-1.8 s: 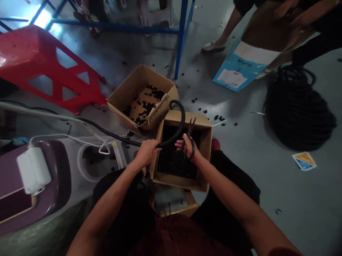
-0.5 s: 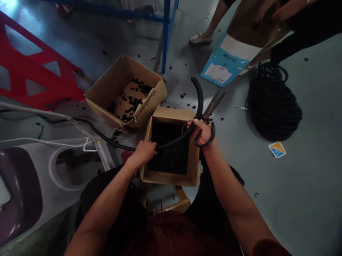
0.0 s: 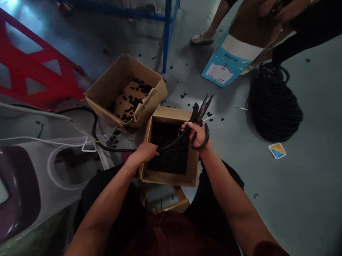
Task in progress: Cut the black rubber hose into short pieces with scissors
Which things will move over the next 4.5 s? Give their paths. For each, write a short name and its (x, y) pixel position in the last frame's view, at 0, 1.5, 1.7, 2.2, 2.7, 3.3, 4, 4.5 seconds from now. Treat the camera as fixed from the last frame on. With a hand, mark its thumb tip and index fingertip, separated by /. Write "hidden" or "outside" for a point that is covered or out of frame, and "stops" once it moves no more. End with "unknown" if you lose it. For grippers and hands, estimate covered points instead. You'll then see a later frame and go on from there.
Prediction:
large black-handled scissors: (200, 121) (174, 146) (173, 146) (171, 149) (171, 150) (171, 155) stops
long black rubber hose: (118, 150) (109, 133) (110, 133) (111, 133) (111, 133) stops
left hand: (157, 154)/(155, 152) (155, 137)/(159, 133) (156, 138)/(160, 135) (159, 140)/(160, 140) (159, 139)/(159, 143) (157, 145)/(156, 147) (159, 144)/(158, 143) (158, 146)/(156, 145)
right hand: (188, 123)/(190, 122) (168, 153)/(169, 147) (167, 154)/(169, 148) (168, 154)/(169, 154) (169, 154)/(170, 155) (169, 158)/(170, 159) stops

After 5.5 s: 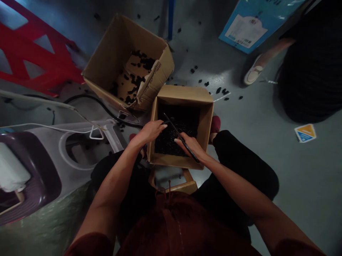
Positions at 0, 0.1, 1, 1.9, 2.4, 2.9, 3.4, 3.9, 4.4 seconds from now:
large black-handled scissors: (180, 137) (180, 137) (182, 130) (194, 116) (179, 131) stops
left hand: (165, 126)/(163, 130) (165, 126)/(163, 130) (165, 126)/(166, 118) (167, 120)/(170, 115) (162, 116)/(164, 114) (164, 119)/(168, 120) (166, 121)/(168, 124) (165, 122)/(166, 126) (166, 120)/(164, 129)
right hand: (176, 141)/(179, 142) (176, 140)/(179, 142) (177, 135)/(178, 136) (184, 121)/(187, 119) (172, 137)/(174, 132) (172, 138)/(173, 133) (171, 138)/(173, 134) (173, 137)/(175, 139) (174, 137)/(176, 138)

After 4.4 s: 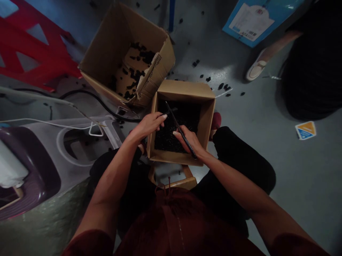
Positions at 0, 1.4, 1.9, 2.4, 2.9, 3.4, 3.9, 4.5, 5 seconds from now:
large black-handled scissors: (179, 129) (179, 131) (179, 133) (181, 129) (190, 114) (198, 102) (193, 113) (179, 127) (179, 127)
long black rubber hose: (113, 114) (113, 114) (113, 113) (114, 114) (114, 114) (114, 115) (109, 117) stops
left hand: (167, 116)/(164, 125) (163, 122)/(161, 122) (161, 123)/(160, 123) (165, 121)/(164, 122) (169, 127)/(171, 123) (176, 124)/(177, 128) (165, 116)/(168, 115) (158, 116)/(164, 110) (158, 116)/(163, 113)
right hand: (174, 133)/(176, 134) (174, 134)/(177, 135) (175, 136)/(177, 138) (175, 132)/(177, 135) (179, 121)/(183, 116) (185, 117)/(189, 107) (182, 120)/(186, 115) (172, 134)/(174, 127) (171, 136)/(174, 128)

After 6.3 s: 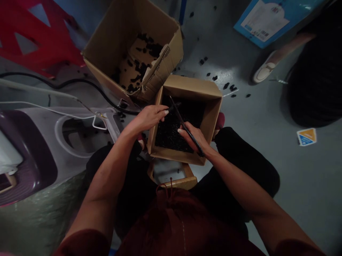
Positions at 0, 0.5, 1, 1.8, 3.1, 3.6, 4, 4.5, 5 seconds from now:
large black-handled scissors: (184, 125) (184, 126) (184, 126) (180, 132) (211, 96) (211, 90) (183, 116) stops
long black rubber hose: (115, 107) (116, 107) (117, 107) (117, 106) (116, 106) (108, 112) (106, 111) (111, 110) (112, 110)
left hand: (167, 112)/(170, 116) (167, 114)/(169, 116) (167, 115)/(169, 113) (164, 120)/(163, 120) (179, 118)/(181, 110) (174, 105)/(177, 99) (160, 96)/(164, 86) (165, 101)/(170, 92) (167, 104)/(171, 97)
right hand: (179, 130)/(181, 131) (178, 132)/(179, 129) (179, 129)/(181, 133) (176, 136)/(180, 139) (194, 109)/(200, 103) (200, 98)/(200, 98) (174, 125)/(178, 117) stops

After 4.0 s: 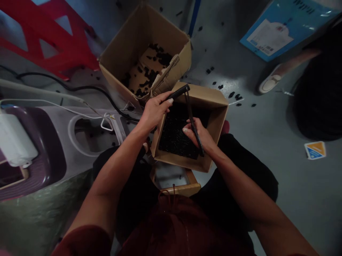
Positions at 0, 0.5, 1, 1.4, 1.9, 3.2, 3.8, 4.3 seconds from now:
large black-handled scissors: (192, 121) (192, 122) (192, 122) (193, 124) (190, 128) (190, 135) (192, 139) (193, 139)
long black rubber hose: (120, 112) (125, 112) (126, 112) (127, 113) (127, 113) (130, 109) (127, 108) (126, 107)
left hand: (172, 101)/(175, 92) (176, 106)/(180, 98) (178, 109)/(181, 102) (178, 111)/(183, 104) (177, 115)/(177, 112) (178, 122)/(177, 121) (178, 125)/(177, 125) (179, 126)/(179, 126)
right hand: (183, 129)/(186, 122) (184, 129)/(187, 122) (185, 128)/(186, 123) (187, 126)/(187, 127) (185, 131)/(187, 133) (189, 139)/(188, 140) (191, 144)/(191, 145) (189, 144)/(193, 145)

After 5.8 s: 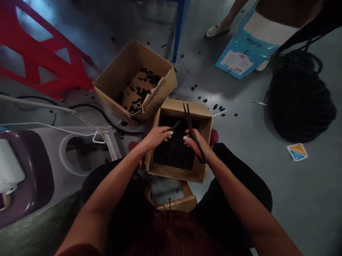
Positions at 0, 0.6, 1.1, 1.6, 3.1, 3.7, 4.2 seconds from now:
large black-handled scissors: (192, 132) (184, 141) (183, 143) (181, 144) (179, 149) stops
left hand: (173, 133)/(173, 135) (169, 127)/(168, 133) (167, 132)/(167, 137) (166, 132)/(162, 138) (164, 139)/(161, 144) (164, 141)/(160, 145) (166, 144)/(163, 148)
right hand: (184, 138)/(185, 133) (179, 147)/(180, 141) (177, 150)/(178, 143) (177, 148)/(178, 149) (174, 151)/(178, 155) (174, 154)/(177, 156) (174, 154)/(177, 155)

